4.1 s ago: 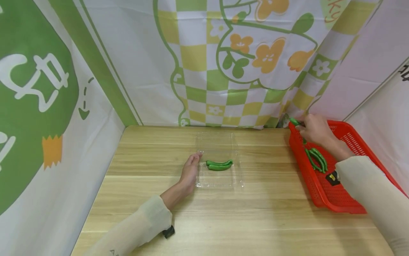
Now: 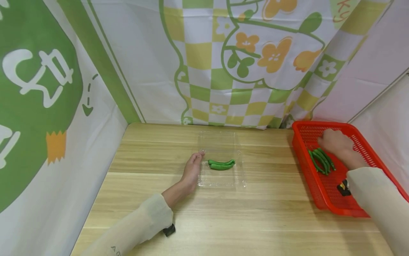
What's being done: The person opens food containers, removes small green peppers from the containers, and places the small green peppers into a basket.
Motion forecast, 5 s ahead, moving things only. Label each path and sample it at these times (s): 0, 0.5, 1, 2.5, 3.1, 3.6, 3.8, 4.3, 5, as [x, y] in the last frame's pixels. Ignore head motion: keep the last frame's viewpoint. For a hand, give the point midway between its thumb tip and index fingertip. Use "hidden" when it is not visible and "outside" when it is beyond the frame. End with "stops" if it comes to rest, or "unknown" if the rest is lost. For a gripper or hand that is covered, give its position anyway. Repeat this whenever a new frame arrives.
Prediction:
right hand: [313, 142] [291, 138] [263, 138] [217, 164] [215, 168] [214, 170] [214, 170] [214, 171] [217, 168]

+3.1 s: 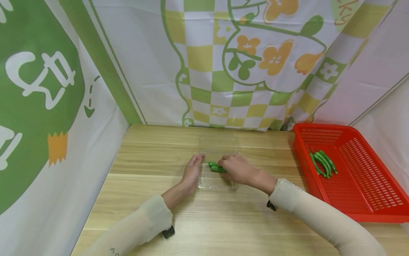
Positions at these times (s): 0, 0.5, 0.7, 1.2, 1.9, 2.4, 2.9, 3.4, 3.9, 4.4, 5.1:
small green pepper: [218, 170] [217, 173] [217, 173] [216, 173] [218, 169] [224, 164] [240, 153] [265, 135] [282, 128] [300, 124] [323, 120]
right hand: [215, 170] [215, 172] [215, 172] [214, 172] [218, 170] [222, 165] [236, 155] [259, 137] [278, 133] [295, 128] [316, 125]

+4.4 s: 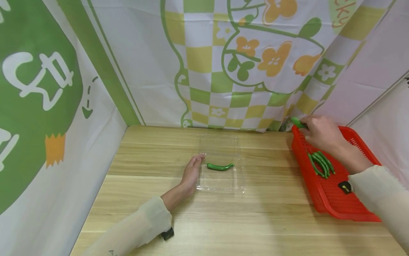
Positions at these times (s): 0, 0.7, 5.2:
small green pepper: [299, 124] [321, 120] [331, 162]
right hand: [294, 129] [314, 125] [322, 149]

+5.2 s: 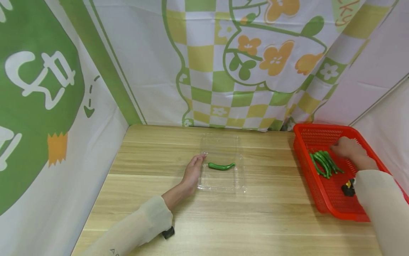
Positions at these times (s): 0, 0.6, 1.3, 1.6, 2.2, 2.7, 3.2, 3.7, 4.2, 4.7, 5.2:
small green pepper: [222, 167] [222, 167] [222, 167] [222, 167] [222, 167] [222, 167] [222, 167] [216, 167] [214, 169] stops
right hand: [324, 149] [317, 141] [286, 137] [271, 137] [247, 143] [230, 153] [218, 164] [216, 170] [213, 171] [211, 171] [209, 169]

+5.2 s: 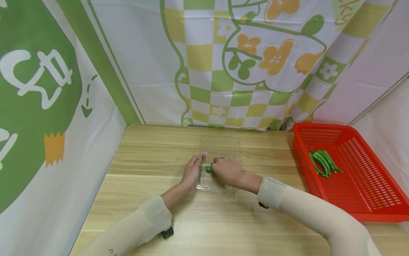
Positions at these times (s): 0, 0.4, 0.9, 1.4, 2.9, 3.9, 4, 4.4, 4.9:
small green pepper: [210, 169] [212, 167] [214, 164] [217, 161] [265, 137] [300, 129] [303, 129] [314, 129] [325, 130]
right hand: [208, 169] [213, 169] [214, 168] [216, 164] [259, 140] [297, 136] [299, 136] [310, 135] [321, 138]

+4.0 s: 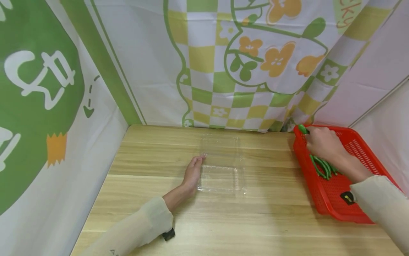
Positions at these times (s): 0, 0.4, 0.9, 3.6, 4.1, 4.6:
small green pepper: [304, 131] [315, 130] [326, 132] hidden hidden [337, 164]
right hand: [300, 137] [311, 137] [322, 140] unknown

